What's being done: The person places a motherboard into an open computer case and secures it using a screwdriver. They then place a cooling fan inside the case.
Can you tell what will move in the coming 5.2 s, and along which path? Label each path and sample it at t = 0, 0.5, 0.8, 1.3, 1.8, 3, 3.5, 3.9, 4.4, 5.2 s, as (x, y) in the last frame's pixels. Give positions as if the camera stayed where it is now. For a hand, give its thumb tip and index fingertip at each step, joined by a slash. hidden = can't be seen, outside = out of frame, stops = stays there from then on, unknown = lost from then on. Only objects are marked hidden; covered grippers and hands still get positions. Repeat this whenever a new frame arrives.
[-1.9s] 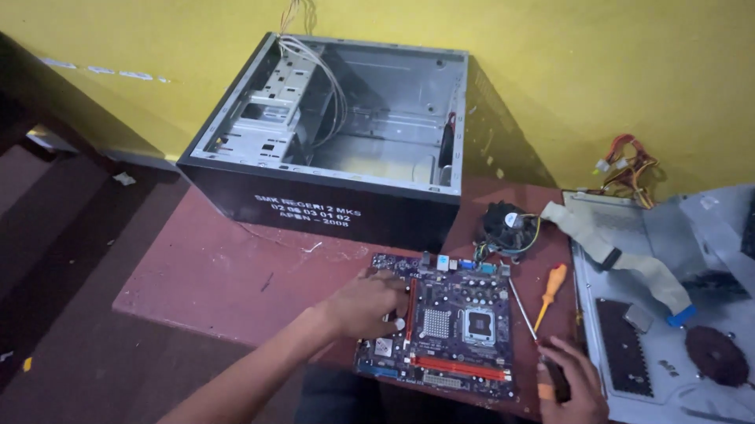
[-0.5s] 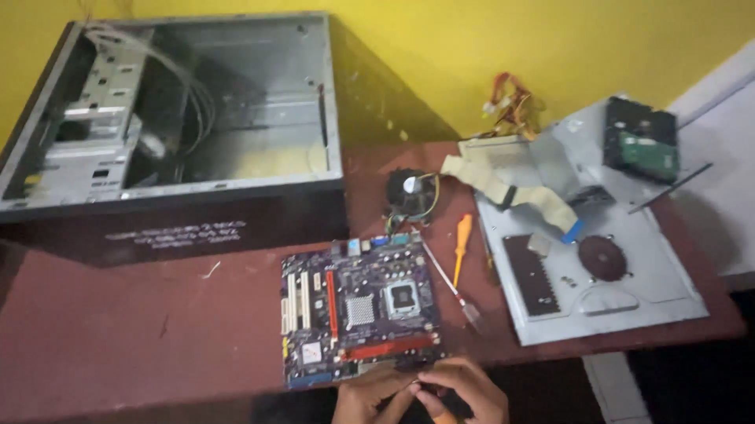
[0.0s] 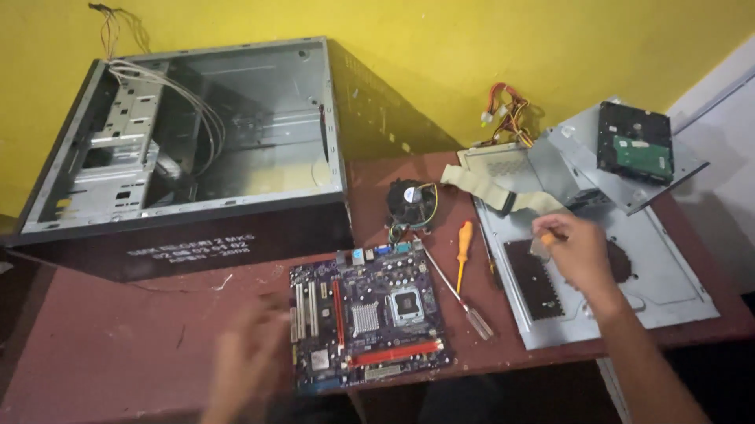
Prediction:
purple motherboard with orange slots: (368, 317) (368, 317) (368, 317) (368, 317) (365, 321) (295, 347) (277, 339) (291, 331) (283, 333) (278, 334)
left hand: (299, 322)/(299, 309) (254, 320)/(255, 304) (257, 317)/(259, 302) (245, 301)/(248, 288) (322, 337)/(311, 299) (229, 354)/(211, 318) (210, 355)/(190, 330) (226, 338)/(205, 317) (285, 345)/(277, 318) (230, 369)/(209, 330)
right hand: (540, 242)/(529, 234) (529, 248)/(523, 238) (536, 256)/(525, 242) (464, 325)/(462, 301) (470, 320)/(465, 306) (473, 318)/(471, 303) (449, 311)/(448, 294) (453, 315)/(452, 296) (451, 316)/(451, 298) (338, 363)/(339, 350)

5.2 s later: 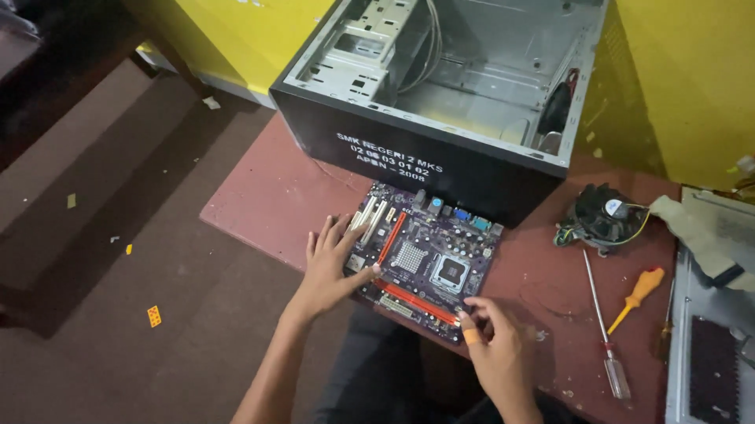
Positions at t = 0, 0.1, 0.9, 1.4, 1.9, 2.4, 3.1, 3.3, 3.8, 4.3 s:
purple motherboard with orange slots: (416, 259) (416, 259) (416, 256) (416, 256) (416, 256) (416, 256) (417, 250) (416, 249) (381, 249) (351, 262)
green RAM stick: (415, 299) (415, 299) (415, 299) (419, 300) (465, 316) (425, 330) outside outside hidden hidden
left hand: (378, 265)/(368, 224) (378, 267)/(368, 224) (376, 267)/(366, 224) (368, 266)/(365, 234) (388, 300)/(373, 269) (399, 314)/(377, 270) (510, 331)/(512, 285) (498, 309)/(512, 268) (427, 293)/(455, 266) (360, 330)/(375, 292)
right hand: (462, 315)/(465, 304) (462, 315)/(465, 305) (466, 317)/(465, 309) (442, 312)/(447, 301) (488, 344)/(479, 341) (455, 353)/(448, 354) outside outside unknown

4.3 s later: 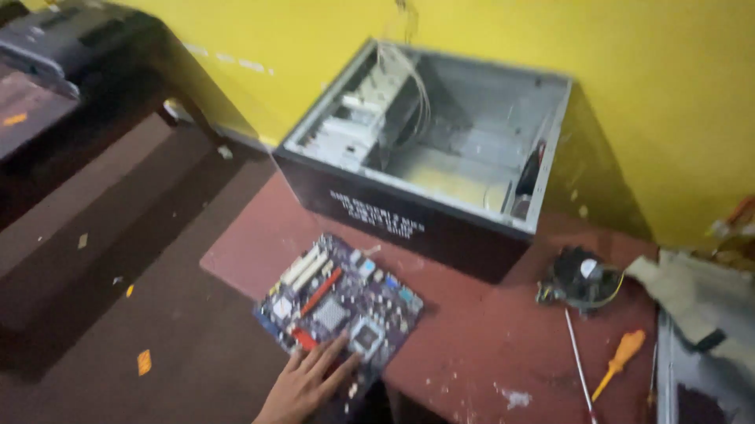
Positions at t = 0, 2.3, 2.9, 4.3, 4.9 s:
purple motherboard with orange slots: (336, 316) (349, 105) (327, 107) stops
open black computer case: (427, 159) (427, 159) (403, 153) (393, 177) (392, 178)
long screwdriver with clear red handle: (583, 383) (583, 383) (599, 411) (521, 334) (533, 318)
left hand: (343, 388)/(358, 349) (383, 167)/(402, 130) (457, 244)/(428, 209) (441, 248)/(419, 250) (442, 251)/(422, 250)
right hand: (714, 385)/(704, 353) outside outside (554, 378)/(550, 360) (554, 360)/(578, 337)

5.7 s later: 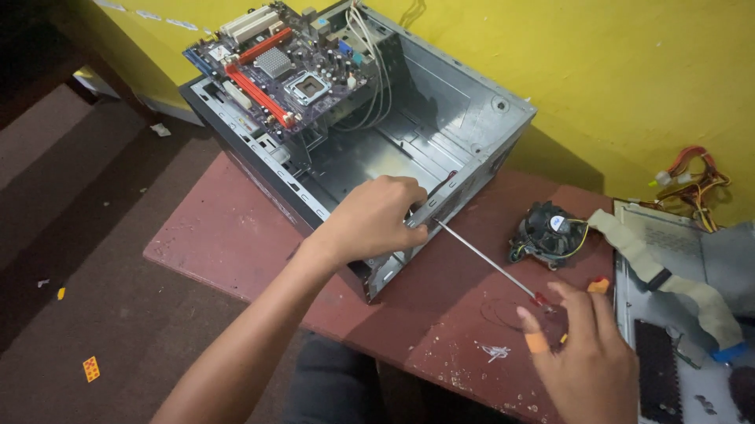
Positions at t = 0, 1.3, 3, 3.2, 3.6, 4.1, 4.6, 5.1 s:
long screwdriver with clear red handle: (517, 283) (515, 283) hidden hidden (525, 272) (528, 253) (541, 243) (545, 245)
left hand: (421, 228)/(401, 224) (426, 222)/(433, 222) (401, 172)/(402, 174) (416, 175)/(420, 172) (458, 202)/(432, 191) (456, 202)/(429, 184) (463, 211)/(428, 186) (466, 210)/(430, 181)

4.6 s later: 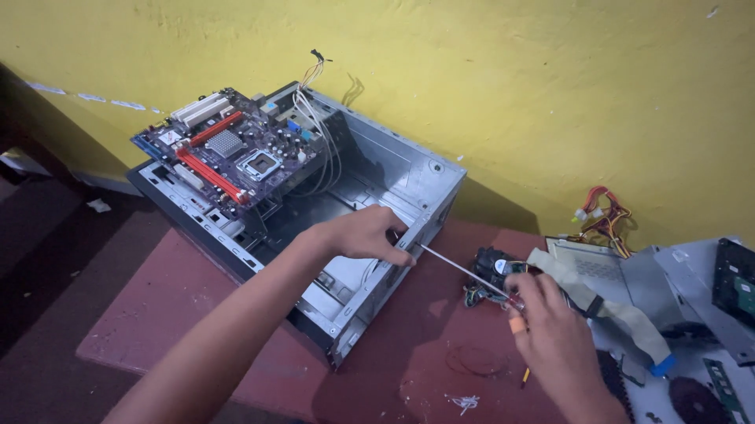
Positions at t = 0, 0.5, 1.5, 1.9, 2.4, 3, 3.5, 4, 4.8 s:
long screwdriver with clear red handle: (486, 284) (489, 286) (490, 289) (496, 289) (492, 375) (360, 353) (439, 369) (442, 347) (448, 340)
left hand: (413, 263)/(379, 242) (415, 261)/(380, 239) (421, 237)/(428, 215) (410, 244)/(412, 246) (433, 239)/(433, 234) (333, 191)/(340, 195) (423, 271)/(404, 232) (418, 266)/(400, 232) (417, 269)/(397, 235)
right hand: (513, 315)/(510, 290) (513, 315)/(517, 299) (511, 315)/(517, 300) (523, 318)/(527, 301) (506, 391)/(508, 379) (374, 372)/(374, 388) (454, 396)/(458, 380) (459, 373)/(466, 359) (470, 367)/(478, 357)

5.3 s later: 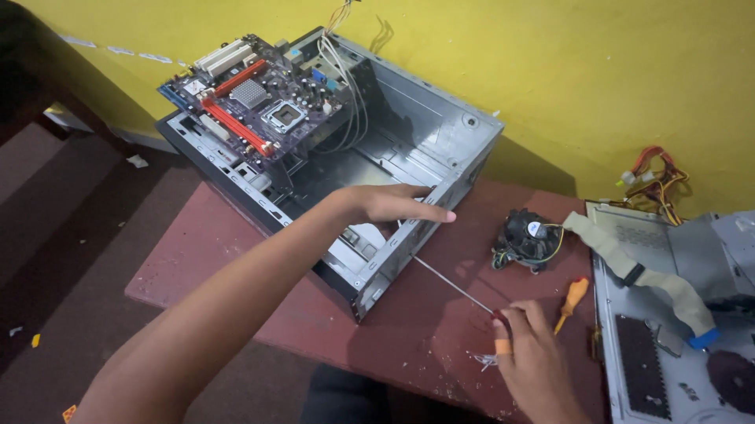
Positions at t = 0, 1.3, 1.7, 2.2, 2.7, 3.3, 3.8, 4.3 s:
open black computer case: (340, 165) (340, 171) (337, 171) (331, 172) (323, 172) (326, 185) (325, 179) (323, 174)
long screwdriver with clear red handle: (474, 300) (471, 308) (484, 317) (463, 320) (463, 320) (463, 320) (461, 306) (495, 292)
left hand: (451, 220)/(429, 189) (455, 218)/(427, 189) (452, 219)/(427, 189) (452, 219)/(426, 187) (446, 220)/(424, 186) (446, 220)/(431, 199) (441, 220)/(429, 198) (438, 193)/(429, 190)
right hand: (494, 326)/(501, 316) (484, 332)/(494, 321) (495, 339)/(506, 330) (579, 314)/(599, 291) (746, 315)/(732, 299) (477, 313)/(469, 300) (465, 333)/(473, 317) (493, 314)/(497, 312)

